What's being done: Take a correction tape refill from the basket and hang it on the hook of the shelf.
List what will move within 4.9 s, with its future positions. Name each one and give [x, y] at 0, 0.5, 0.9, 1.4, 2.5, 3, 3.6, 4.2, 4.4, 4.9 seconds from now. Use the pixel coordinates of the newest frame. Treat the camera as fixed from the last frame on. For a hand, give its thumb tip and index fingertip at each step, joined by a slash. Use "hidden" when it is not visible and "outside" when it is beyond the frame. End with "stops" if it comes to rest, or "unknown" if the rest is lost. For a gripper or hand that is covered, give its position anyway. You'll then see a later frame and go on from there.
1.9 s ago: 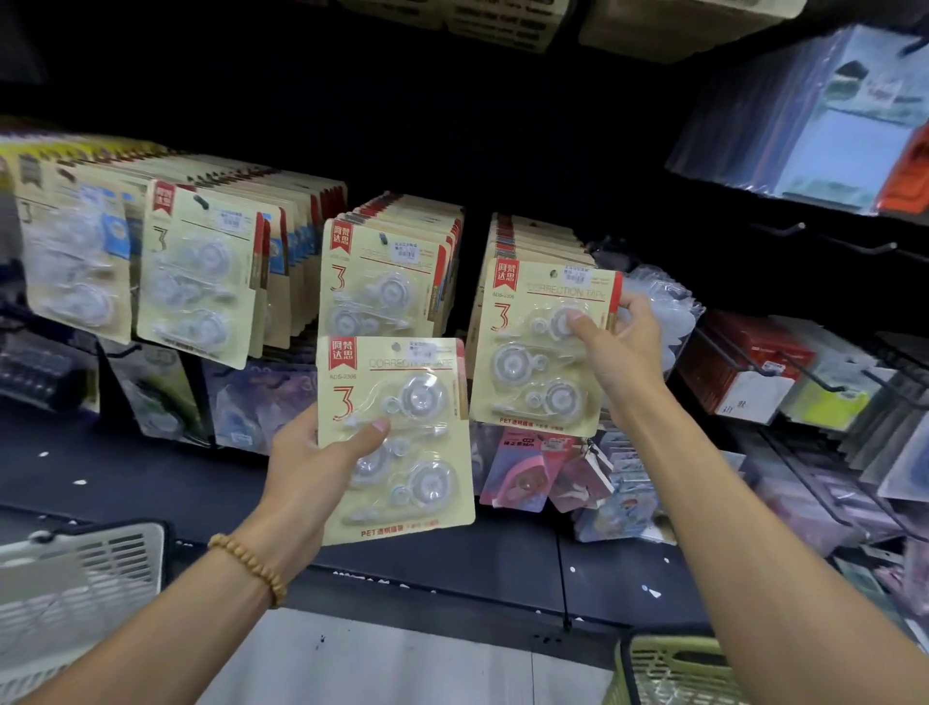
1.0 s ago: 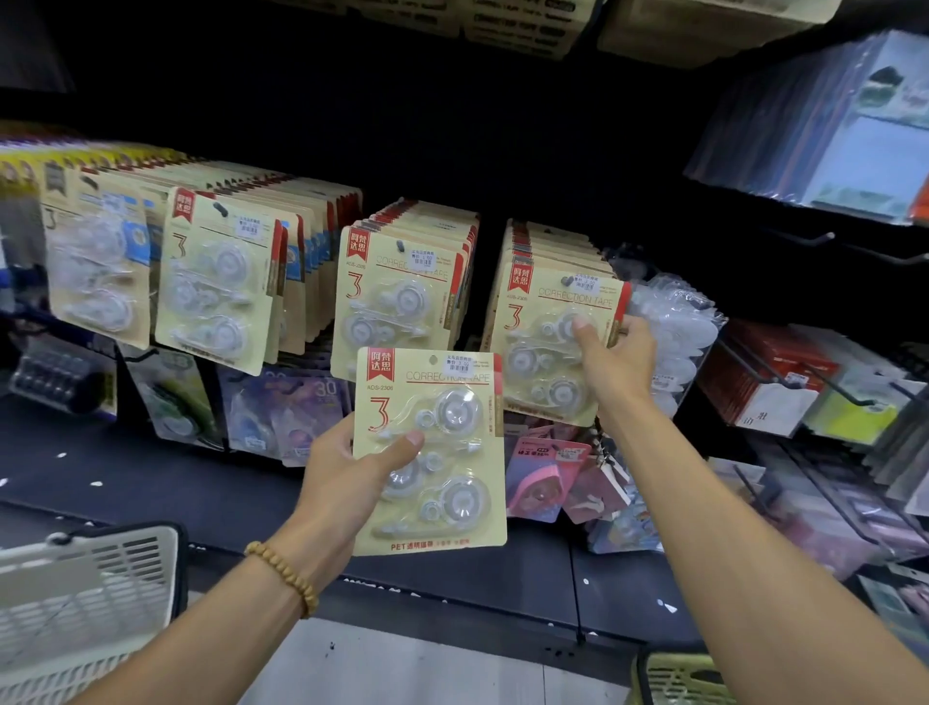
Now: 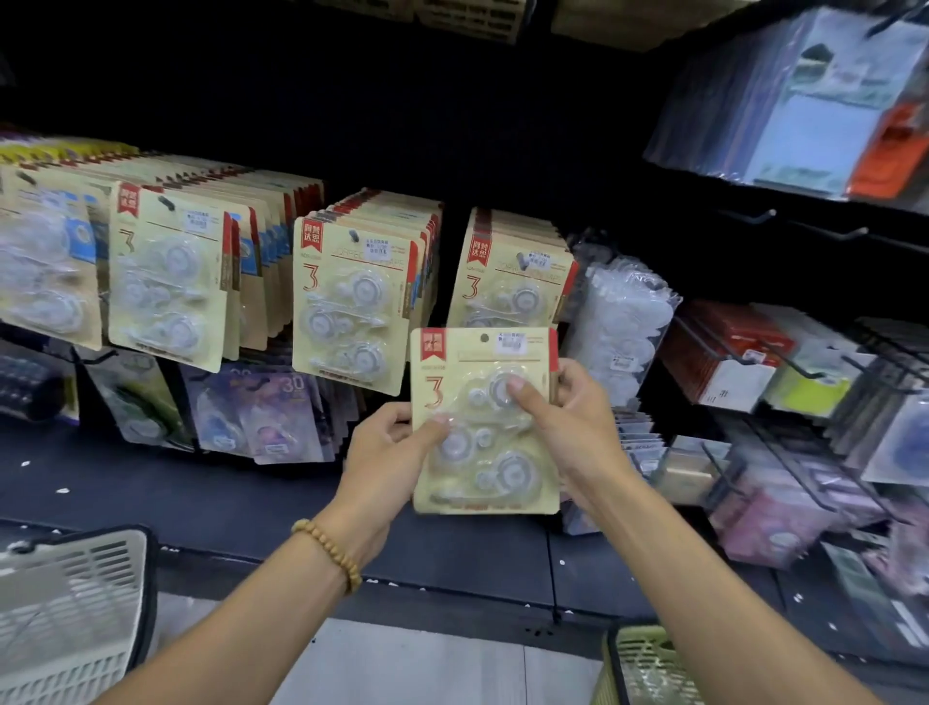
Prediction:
yellow correction tape three-pack: [485, 420] [529, 362] [524, 343] [516, 322] [507, 308] stops
yellow correction tape three-pack: hidden hidden hidden hidden hidden hidden outside outside outside [731, 600]
yellow correction tape three-pack: hidden hidden hidden hidden outside outside outside outside [758, 690] [609, 564]
clear pouch of tape refills: hidden hidden hidden hidden hidden hidden hidden outside outside [581, 681]
left hand: [441, 416]/[437, 408] [421, 434]/[419, 429] [422, 436]/[422, 433] [425, 451]/[421, 444] [654, 680]/[650, 671] outside outside outside [736, 662]/[755, 672] [646, 552]/[631, 533]
right hand: [508, 377]/[522, 365] [557, 313]/[567, 310] [550, 294]/[562, 290] [543, 292]/[551, 292] outside outside outside outside outside [760, 583]/[730, 590]

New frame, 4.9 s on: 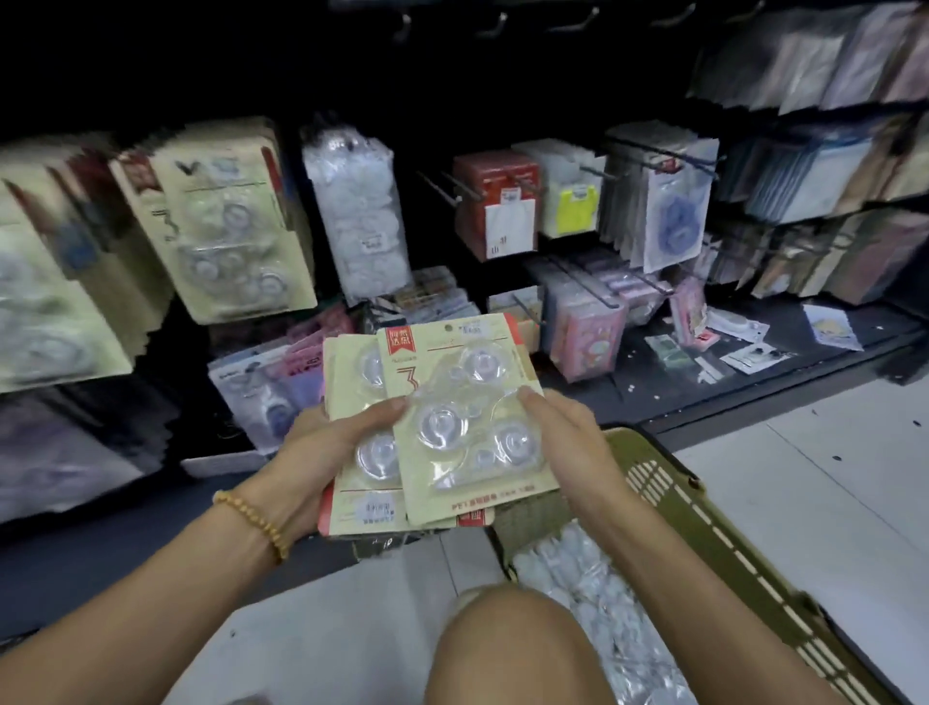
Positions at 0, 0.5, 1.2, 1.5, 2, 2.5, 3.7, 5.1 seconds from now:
yellow correction tape three-pack: [467, 416] [274, 339] [210, 261] [211, 248] [152, 233] [152, 233] hidden hidden
yellow correction tape three-pack: [372, 436] [168, 444] [64, 468] [38, 480] [78, 446] [112, 383] [177, 259] [68, 207]
tan and blue correction tape pack: hidden hidden outside outside outside [81, 445] [122, 434] [168, 379]
clear pouch of tape refills: [383, 545] [200, 560] [128, 591] [116, 601] [182, 551] [157, 531] [136, 547] [156, 487]
left hand: [411, 410]/[407, 399] [213, 405]/[207, 393] [126, 425]/[108, 416] [105, 438]/[96, 428] [96, 417]/[107, 407] [69, 387]/[87, 385] [98, 407]/[85, 394] [132, 404]/[114, 382]
right hand: [519, 389]/[497, 407] [290, 298]/[328, 275] [226, 195]/[259, 190] [238, 193]/[266, 200] [156, 350]/[212, 367] [274, 364]/[260, 347] [258, 176]/[247, 178] [255, 349]/[246, 347]

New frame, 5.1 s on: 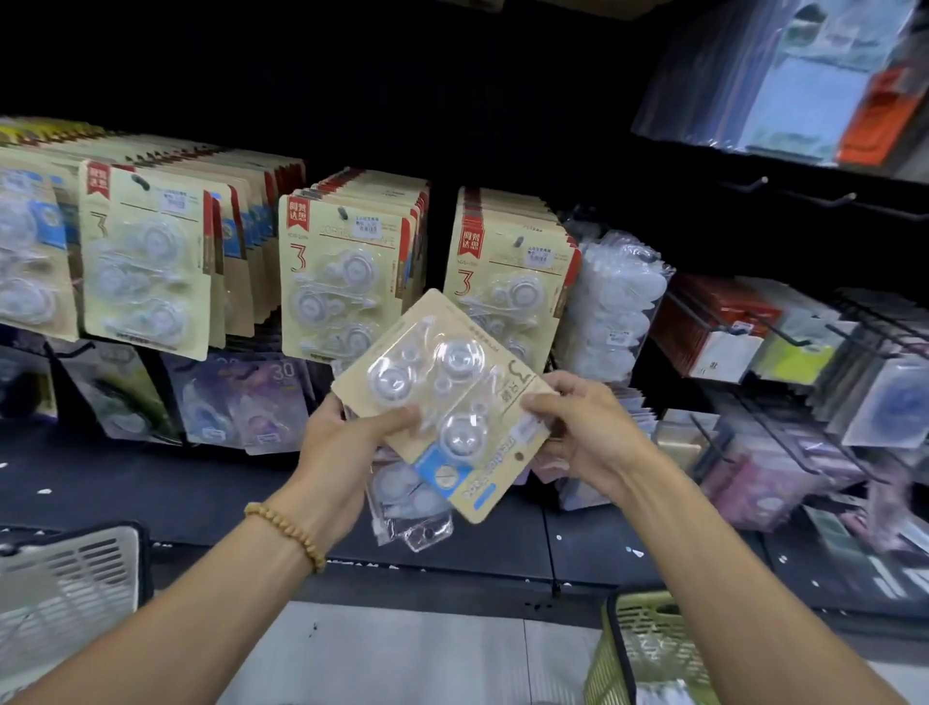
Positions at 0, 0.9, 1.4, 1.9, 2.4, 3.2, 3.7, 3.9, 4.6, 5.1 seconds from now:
tan and blue correction tape pack: [449, 404] [490, 394] [512, 313] [500, 310] stops
clear pouch of tape refills: [404, 491] [401, 463] [383, 459] [390, 457] [465, 429] [627, 434] [655, 422] [674, 374] [646, 333] [600, 303]
left hand: [416, 415]/[397, 387] [412, 409]/[406, 390] [385, 403]/[383, 384] [385, 408]/[389, 391] [453, 386]/[456, 366] [594, 461]/[594, 449] [624, 469]/[637, 478] [555, 438]/[561, 447] [541, 473]/[542, 467] [530, 479]/[531, 472]
right hand: [520, 405]/[521, 402] [553, 360]/[551, 353] [560, 249]/[556, 253] [545, 263]/[556, 287] [525, 429]/[522, 438] [708, 397]/[688, 377] [716, 353]/[720, 359] [691, 289]/[693, 296] [669, 257]/[662, 268] [640, 260]/[630, 263]

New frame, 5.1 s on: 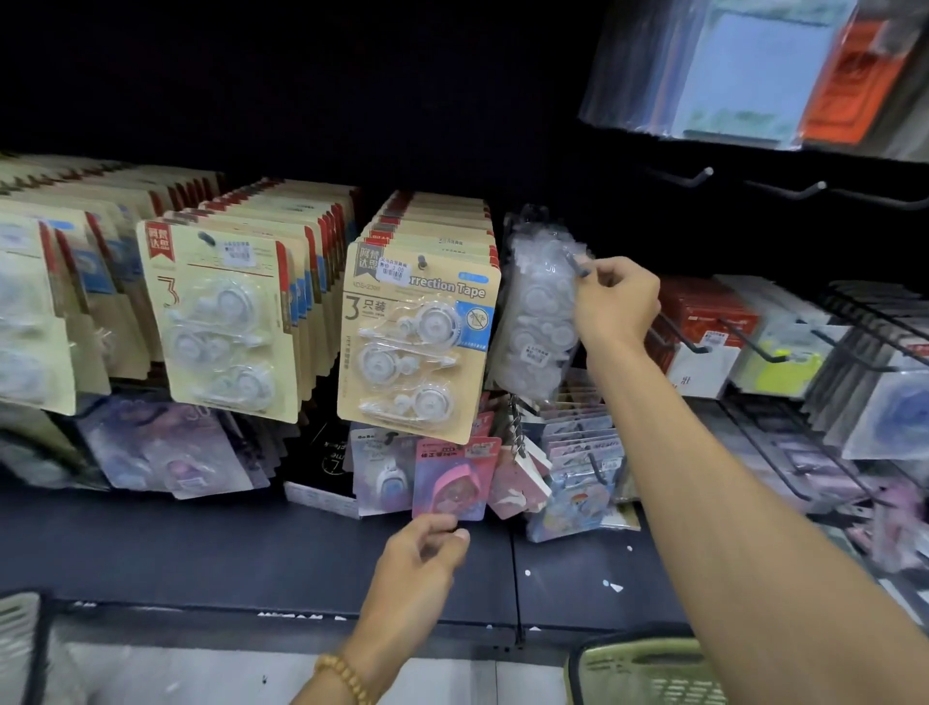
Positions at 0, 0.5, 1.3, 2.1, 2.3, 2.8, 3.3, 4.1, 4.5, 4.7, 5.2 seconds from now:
clear pouch of tape refills: hidden hidden hidden hidden hidden outside outside [762, 576] [648, 499] [617, 473] [612, 443]
clear pouch of tape refills: hidden hidden hidden hidden hidden hidden hidden [662, 599] [569, 535] [543, 503] [540, 519]
clear pouch of tape refills: hidden hidden hidden hidden hidden outside [731, 695] hidden hidden hidden hidden
left hand: [461, 533]/[463, 523] [477, 586]/[482, 574] outside outside outside outside outside/[743, 700] [739, 622]/[676, 543] [633, 529]/[586, 468] [598, 497]/[554, 444] [594, 507]/[528, 438]
right hand: [584, 270]/[572, 274] [659, 440]/[654, 439] outside outside outside outside outside [813, 617]/[820, 611] [738, 550]/[722, 541] [662, 579]/[683, 552] [717, 512]/[718, 516]

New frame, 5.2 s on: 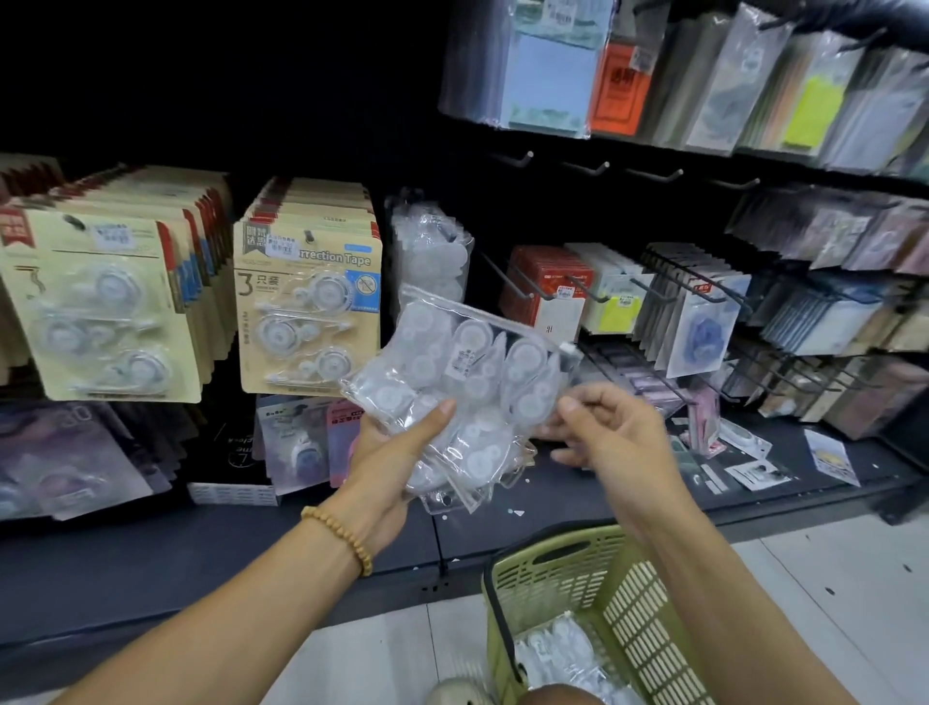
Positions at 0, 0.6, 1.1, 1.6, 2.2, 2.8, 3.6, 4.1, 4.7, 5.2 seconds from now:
clear pouch of tape refills: [476, 356] [488, 320] [445, 307] [429, 282] [429, 282] [429, 282] hidden hidden hidden hidden
clear pouch of tape refills: [436, 433] [404, 427] [388, 425] [397, 412] [432, 405] [521, 282] [434, 298] [445, 299] [416, 279] [416, 279]
clear pouch of tape refills: hidden hidden hidden hidden hidden [444, 449] [406, 444] [406, 445] [446, 419] [454, 442]
clear pouch of tape refills: hidden hidden hidden hidden hidden [384, 425] [359, 421] [357, 417] [378, 395] [380, 404]
left hand: [469, 405]/[423, 379] [433, 434]/[397, 406] [417, 446]/[390, 409] [437, 411]/[396, 390] [456, 392]/[404, 379] [458, 461]/[416, 415] [426, 466]/[388, 408] [426, 459]/[389, 403] [463, 423]/[426, 388] [448, 402]/[400, 376]
right hand: [560, 403]/[559, 404] [489, 244]/[479, 251] [455, 243]/[455, 245] [462, 357]/[480, 394] [512, 450]/[524, 434] [581, 230]/[577, 227] [459, 231]/[452, 234] [452, 229]/[452, 233] [490, 452]/[496, 436] [496, 422]/[496, 374]

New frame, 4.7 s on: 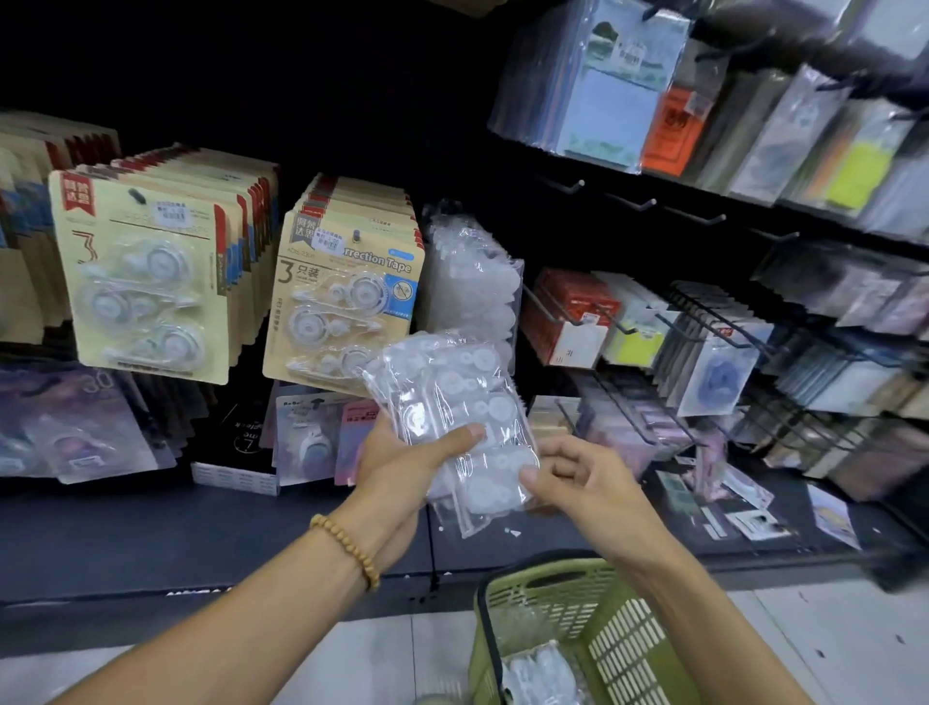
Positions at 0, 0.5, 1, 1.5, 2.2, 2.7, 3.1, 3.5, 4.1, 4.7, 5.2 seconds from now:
clear pouch of tape refills: [482, 433] [491, 461] [508, 418] [528, 367] [482, 326] [454, 292] stops
clear pouch of tape refills: [406, 400] [408, 408] [437, 413] [402, 402] [395, 406] [427, 414] [460, 406] [485, 431] [520, 343] [501, 346] [495, 333]
clear pouch of tape refills: hidden hidden [389, 362] [344, 358] [344, 357] [381, 361] [398, 381] [428, 391] [408, 417] [404, 421] [396, 419]
left hand: [489, 438]/[451, 398] [478, 415]/[427, 383] [454, 402]/[438, 381] [413, 390]/[397, 377] [408, 387]/[393, 370] [444, 408]/[428, 381] [435, 405]/[434, 382] [456, 448]/[439, 397] [426, 427]/[416, 391] [416, 436]/[407, 399] [411, 429]/[402, 397]
right hand: [510, 470]/[515, 454] [520, 441]/[526, 393] [485, 435]/[482, 394] [532, 307]/[525, 323] [493, 285]/[510, 312] [435, 379]/[452, 378] [483, 364]/[486, 365] [484, 426]/[525, 318] [516, 311]/[516, 313] [507, 303]/[511, 292] [510, 247]/[514, 271]

